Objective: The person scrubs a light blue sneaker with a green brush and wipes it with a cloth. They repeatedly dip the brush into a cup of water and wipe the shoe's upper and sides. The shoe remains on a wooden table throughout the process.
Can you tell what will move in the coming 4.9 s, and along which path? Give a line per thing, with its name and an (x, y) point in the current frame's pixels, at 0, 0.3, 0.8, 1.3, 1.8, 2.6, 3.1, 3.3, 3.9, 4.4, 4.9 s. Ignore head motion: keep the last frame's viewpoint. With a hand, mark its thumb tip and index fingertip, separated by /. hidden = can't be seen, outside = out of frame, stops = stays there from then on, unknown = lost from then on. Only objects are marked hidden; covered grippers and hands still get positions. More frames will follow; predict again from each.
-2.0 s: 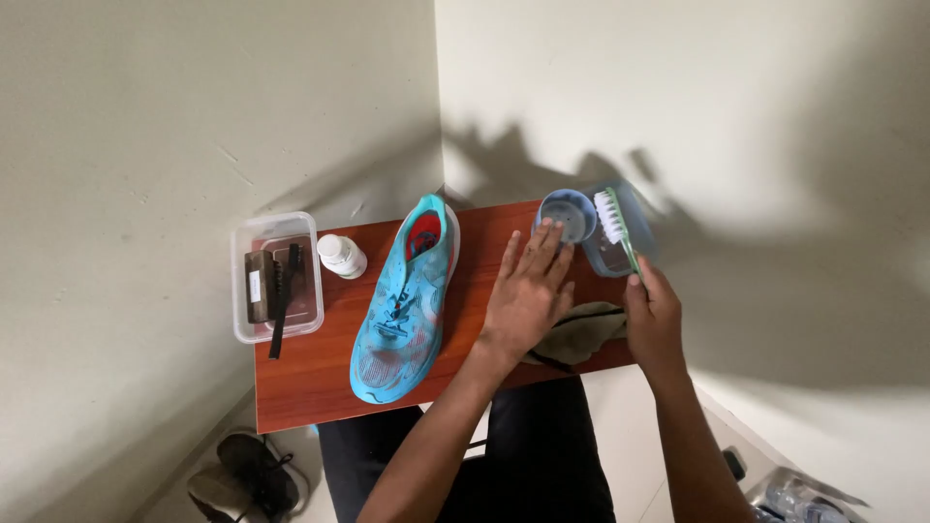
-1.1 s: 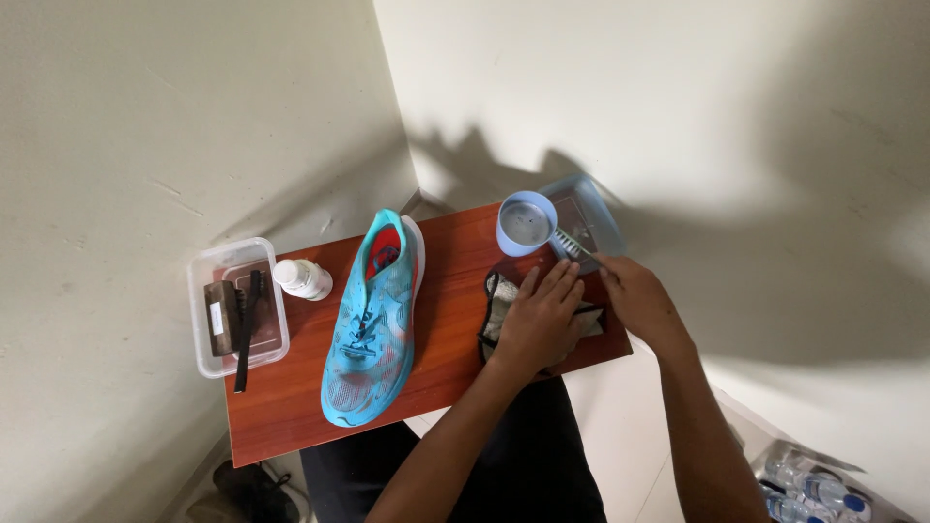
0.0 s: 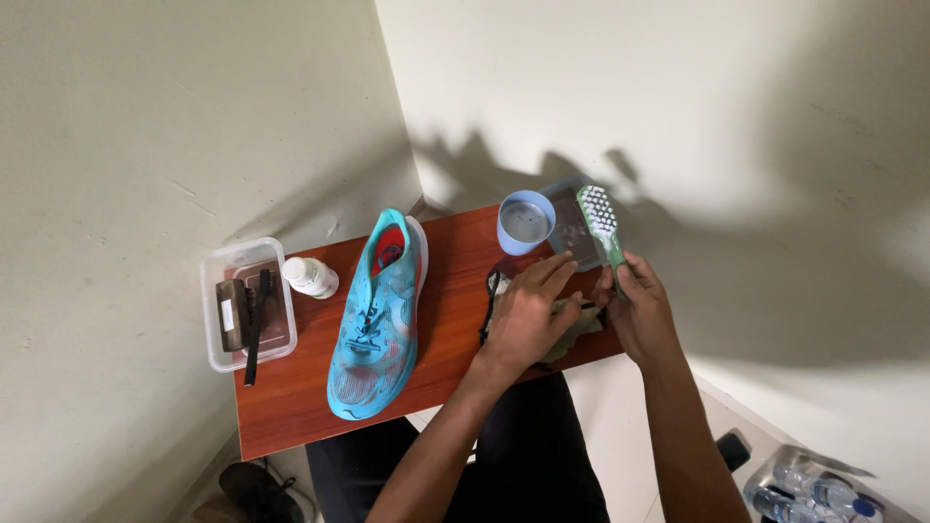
green scrub brush with white bristles: (606, 235) (562, 228) (552, 228) (559, 228) (431, 323) (434, 326) (429, 281) (397, 267) (422, 263) (434, 340) (441, 319)
light blue sneaker: (378, 317) (378, 317) (378, 317) (378, 317) (389, 314) (405, 320) stops
left hand: (578, 298)/(576, 263) (568, 297)/(566, 266) (550, 296)/(548, 268) (531, 290)/(526, 262) (370, 302)/(351, 279) (395, 319)/(375, 285) (383, 319)/(373, 286) (382, 322)/(385, 295) (406, 320)/(391, 310) (393, 317)/(392, 319) (392, 317)/(388, 323)
right hand: (622, 264)/(614, 255) (589, 248)/(582, 245) (578, 245)/(577, 242) (581, 261)/(576, 248) (453, 366)/(452, 329) (457, 371)/(435, 335) (440, 312)/(443, 292) (412, 294)/(408, 276) (428, 287)/(428, 251) (433, 387)/(435, 348) (439, 348)/(449, 313)

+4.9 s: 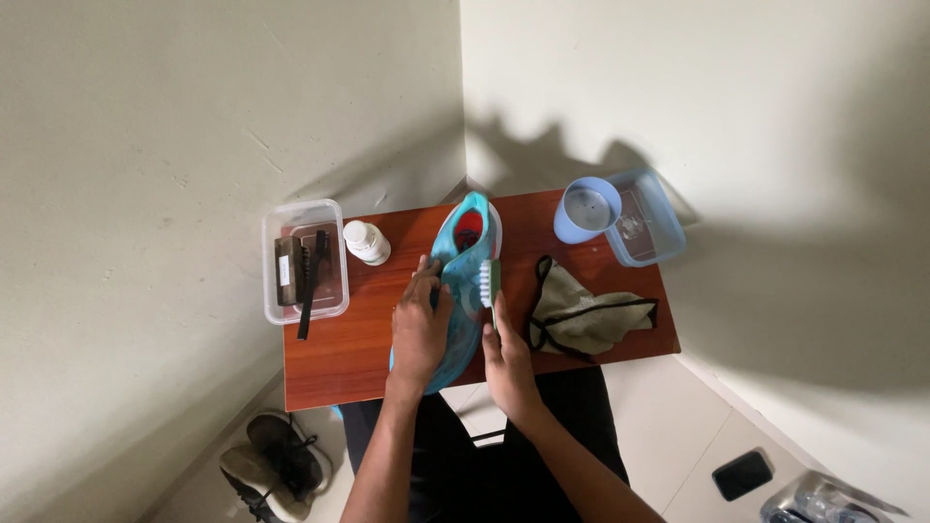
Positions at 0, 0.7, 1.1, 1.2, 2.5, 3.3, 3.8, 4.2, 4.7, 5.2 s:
green scrub brush with white bristles: (493, 293) (473, 289) (461, 268) (459, 265) (467, 260) (486, 274) (492, 269) (486, 286) (461, 253) (457, 266)
left hand: (447, 286)/(442, 291) (447, 300)/(447, 270) (448, 312)/(455, 283) (449, 311)/(453, 282) (449, 312)/(452, 281) (454, 306)/(452, 280) (483, 323)/(452, 277) stops
right hand: (489, 322)/(499, 289) (486, 333)/(474, 295) (478, 310)/(460, 275) (475, 307)/(457, 273) (483, 307)/(469, 268) (487, 294)/(493, 267) (494, 290)/(498, 263) (492, 322)/(492, 286) (475, 298)/(466, 260) (478, 303)/(458, 272)

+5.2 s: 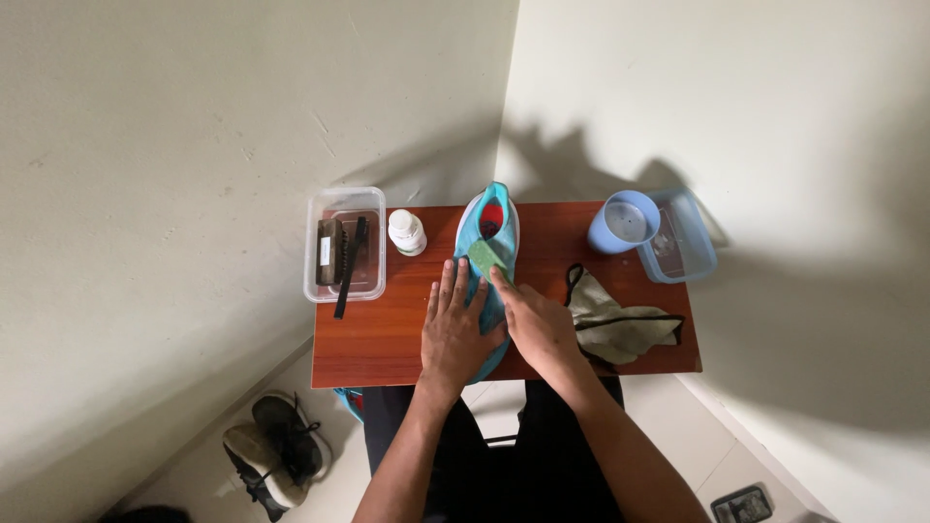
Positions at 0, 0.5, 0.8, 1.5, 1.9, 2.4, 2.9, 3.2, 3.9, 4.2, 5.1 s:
green scrub brush with white bristles: (491, 266) (513, 291) (483, 260) (500, 239) (520, 273) (517, 251) (514, 228) (516, 285) (521, 265) stops
right hand: (509, 304)/(491, 272) (537, 333)/(514, 300) (505, 298)/(482, 265) (511, 279)/(503, 243) (527, 310)/(523, 277) (521, 292)/(519, 256) (515, 267)/(513, 231) (525, 335)/(516, 291) (528, 306)/(523, 270) (524, 288)/(525, 265) (527, 289)/(530, 267)

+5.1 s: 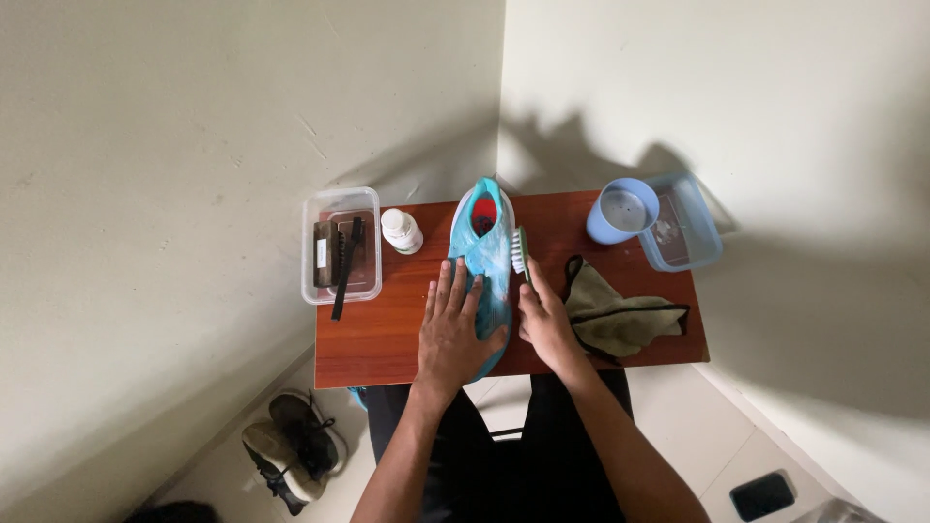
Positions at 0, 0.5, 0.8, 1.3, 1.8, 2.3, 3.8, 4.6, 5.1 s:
green scrub brush with white bristles: (522, 260) (517, 306) (493, 269) (496, 278) (516, 292) (498, 256) (516, 262) (521, 267) (517, 246)
right hand: (526, 284)/(529, 261) (526, 350)/(521, 312) (514, 314)/(496, 279) (516, 318)/(497, 286) (534, 333)/(519, 296) (516, 300)/(500, 264) (511, 276)/(519, 253) (517, 286)/(528, 259) (521, 285)/(520, 250)

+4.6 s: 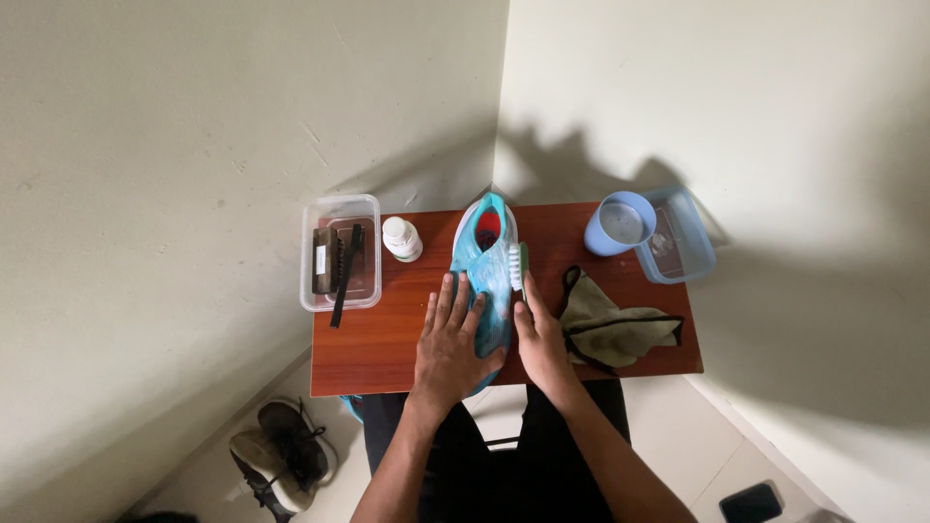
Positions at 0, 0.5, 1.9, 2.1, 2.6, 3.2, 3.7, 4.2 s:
green scrub brush with white bristles: (520, 276) (517, 255) (488, 279) (487, 273) (510, 285) (513, 324) (521, 267) (517, 335)
right hand: (517, 295)/(527, 268) (520, 293)/(519, 259) (503, 315)/(488, 282) (503, 314)/(487, 279) (523, 320)/(512, 288) (521, 359)/(519, 326) (519, 287)/(524, 256) (518, 365)/(522, 332)

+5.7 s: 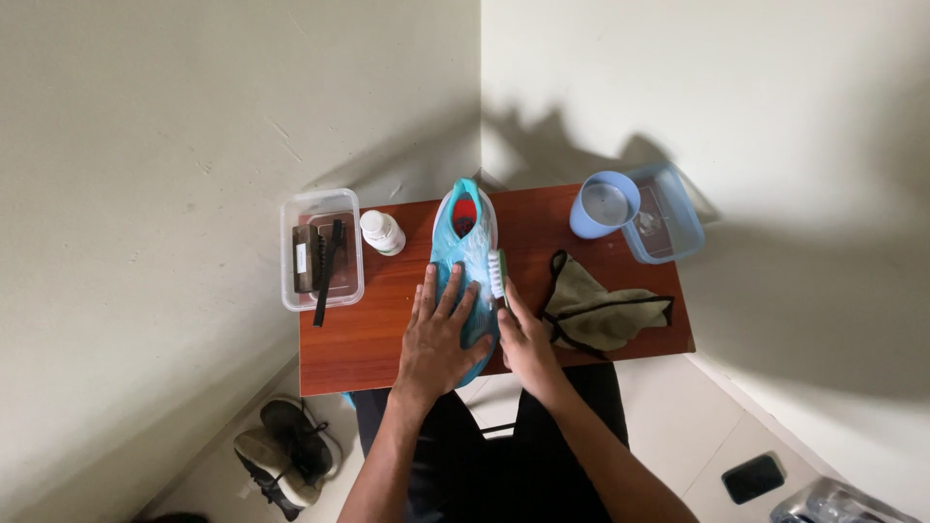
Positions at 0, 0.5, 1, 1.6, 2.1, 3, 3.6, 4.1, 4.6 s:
green scrub brush with white bristles: (500, 282) (503, 290) (498, 309) (465, 260) (490, 270) (491, 246) (506, 306) (500, 301) (482, 285)
right hand: (501, 307)/(509, 285) (502, 314)/(511, 286) (512, 354)/(500, 314) (489, 298)/(468, 269) (502, 312)/(489, 276) (499, 285)/(494, 251) (510, 331)/(510, 297) (500, 343)/(491, 318) (502, 324)/(482, 292)

